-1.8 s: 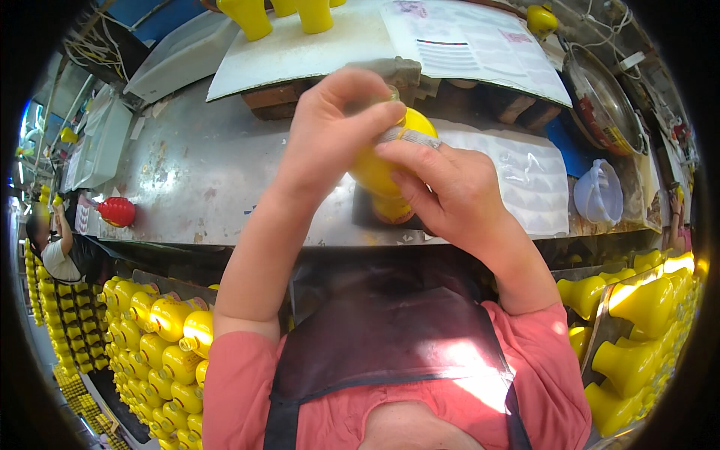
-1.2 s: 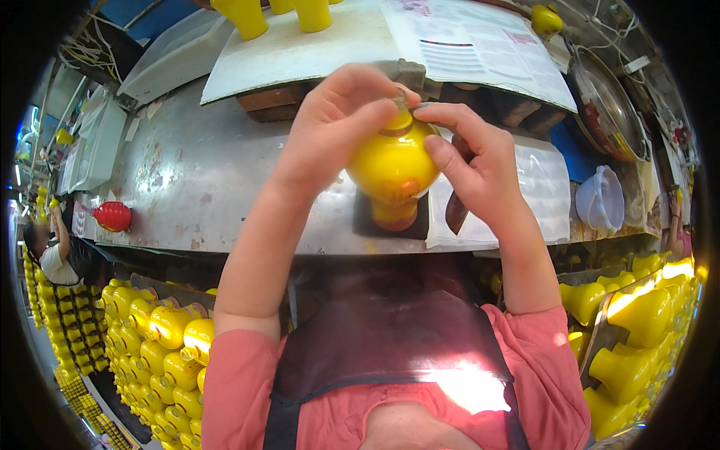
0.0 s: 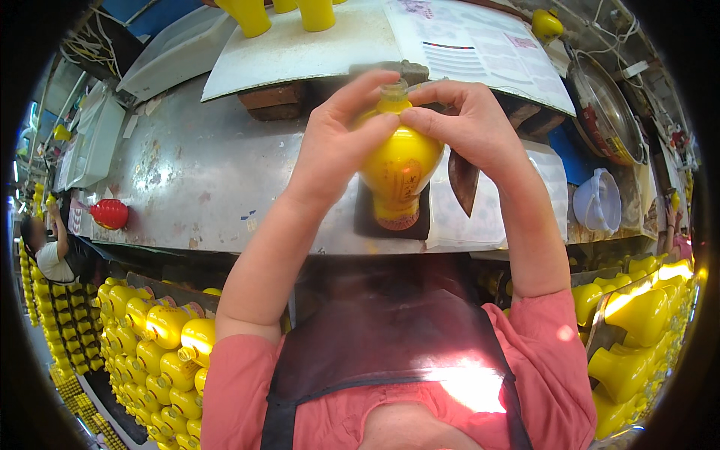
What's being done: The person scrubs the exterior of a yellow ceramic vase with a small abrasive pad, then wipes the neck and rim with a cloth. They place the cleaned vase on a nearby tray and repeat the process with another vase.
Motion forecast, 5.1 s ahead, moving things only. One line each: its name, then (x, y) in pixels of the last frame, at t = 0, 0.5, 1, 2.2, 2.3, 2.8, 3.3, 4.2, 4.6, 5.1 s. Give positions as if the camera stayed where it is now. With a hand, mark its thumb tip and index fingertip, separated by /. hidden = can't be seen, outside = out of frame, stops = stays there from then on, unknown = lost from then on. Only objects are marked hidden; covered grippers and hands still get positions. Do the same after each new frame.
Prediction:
brown pointed scraper: (462, 178) (458, 178) (456, 217) (446, 229) (454, 215) (456, 184) (454, 182) (444, 227) (456, 222) (474, 190)
left hand: (392, 114)/(395, 78) (381, 100)/(395, 76) (403, 97)/(395, 86) (392, 108)/(396, 95) (387, 109)/(393, 97) (389, 127)/(388, 89) (386, 122)/(382, 80) (392, 100)/(389, 90) (389, 102)/(389, 90) (399, 153)/(399, 101)
right hand: (413, 111)/(409, 106) (406, 114)/(413, 108) (429, 146)/(414, 123) (426, 157)/(414, 136) (431, 144)/(419, 122) (406, 116)/(405, 91) (403, 116)/(404, 89) (422, 145)/(402, 127) (426, 149)/(415, 131) (436, 101)/(416, 90)

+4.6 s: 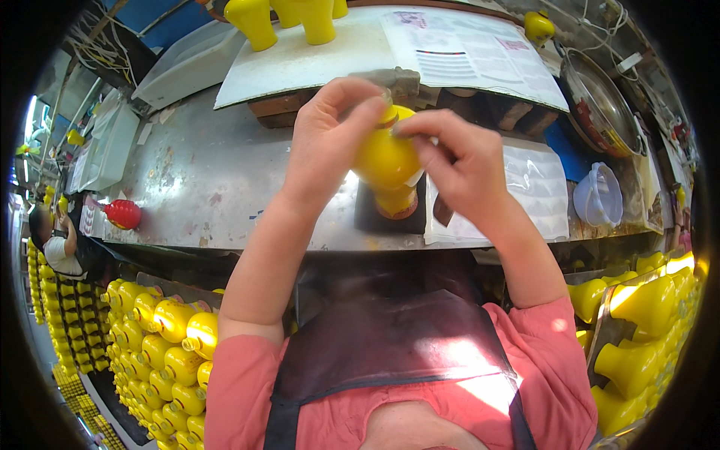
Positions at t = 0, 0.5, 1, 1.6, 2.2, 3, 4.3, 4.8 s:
yellow ceramic vase with red decals: (389, 159) (398, 158) (411, 160) (400, 162) (376, 182) outside outside outside
green plastic divider sheet: hidden hidden hidden hidden (138, 300) (138, 300) (138, 300) (156, 257)
brown pointed scraper: (444, 207) (461, 179) (478, 165) (446, 210) (496, 136) (352, 94) (357, 121) (444, 163)
left hand: (378, 102)/(379, 92) (389, 147)/(387, 100) (395, 147)/(406, 98) (374, 108)/(389, 98) (339, 183)/(322, 182) outside (185, 440)/(179, 439) (199, 239)/(179, 250)
right hand: (412, 141)/(402, 126) (420, 99)/(403, 90) (413, 84)/(399, 89) (425, 139)/(413, 126) (472, 67)/(456, 68) (301, 42)/(286, 71) (311, 77)/(300, 111) (394, 101)/(383, 143)

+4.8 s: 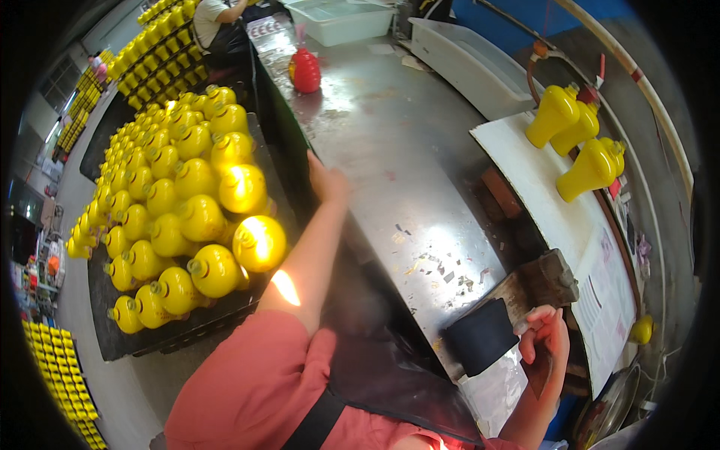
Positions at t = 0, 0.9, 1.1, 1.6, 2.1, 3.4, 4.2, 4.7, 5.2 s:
plain yellow ceramic vase: (588, 170) (588, 170) (588, 170) (588, 170) (588, 170) (588, 170) (585, 169) (543, 294) (520, 293)
green plastic divider sheet: (287, 129) (294, 123) (286, 118) (167, 110) (148, 155) (181, 204) (258, 242) stops
brown pointed scraper: (539, 366) (534, 361) (532, 363) (542, 355) (557, 309) (527, 381) (505, 402) (491, 378) (470, 356)
left hand: (331, 167)/(308, 151) (309, 150)/(297, 141) (295, 131)/(286, 121) unknown
right hand: (563, 306)/(532, 316) (558, 312)/(538, 316) (554, 312)/(533, 317) (561, 305)/(540, 305) (564, 263)/(553, 262) (556, 333)/(534, 337) (529, 364)/(510, 365) (515, 345)/(534, 326) (501, 330)/(519, 321)

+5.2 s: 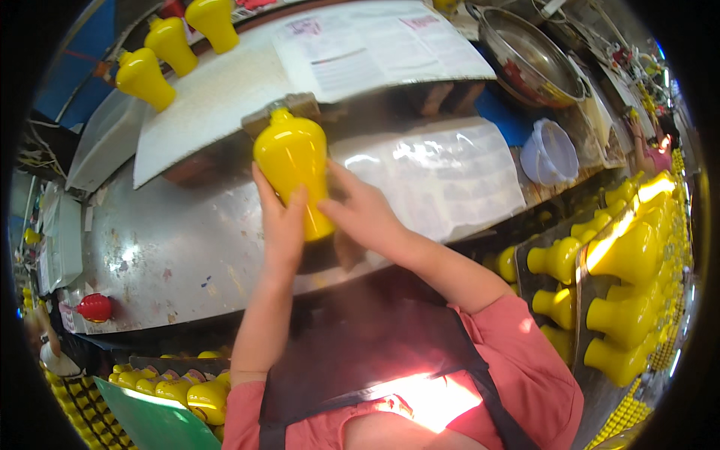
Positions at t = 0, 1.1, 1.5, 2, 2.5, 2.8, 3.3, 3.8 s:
white paper cover sheet: (433, 180) (433, 180) (433, 180) (434, 180) (433, 179) (433, 177) (447, 174) (510, 172)
brown pointed scraper: (349, 247) (402, 275) (410, 278) (421, 282) (428, 271) (428, 267) (447, 256) (554, 226)
left hand: (297, 185)/(266, 158) (300, 181)/(280, 155) (333, 243)/(324, 224) (391, 237)/(382, 215) (393, 238)/(383, 215) (394, 238)/(383, 216) (407, 246)/(410, 223) (437, 255)/(443, 244)
right hand: (327, 206)/(333, 173) (379, 253)/(380, 239) (384, 252)/(384, 244) (404, 244)/(393, 235) (406, 228)/(396, 220) (404, 225)/(398, 219) (420, 217)/(416, 222) (558, 176)/(548, 169)

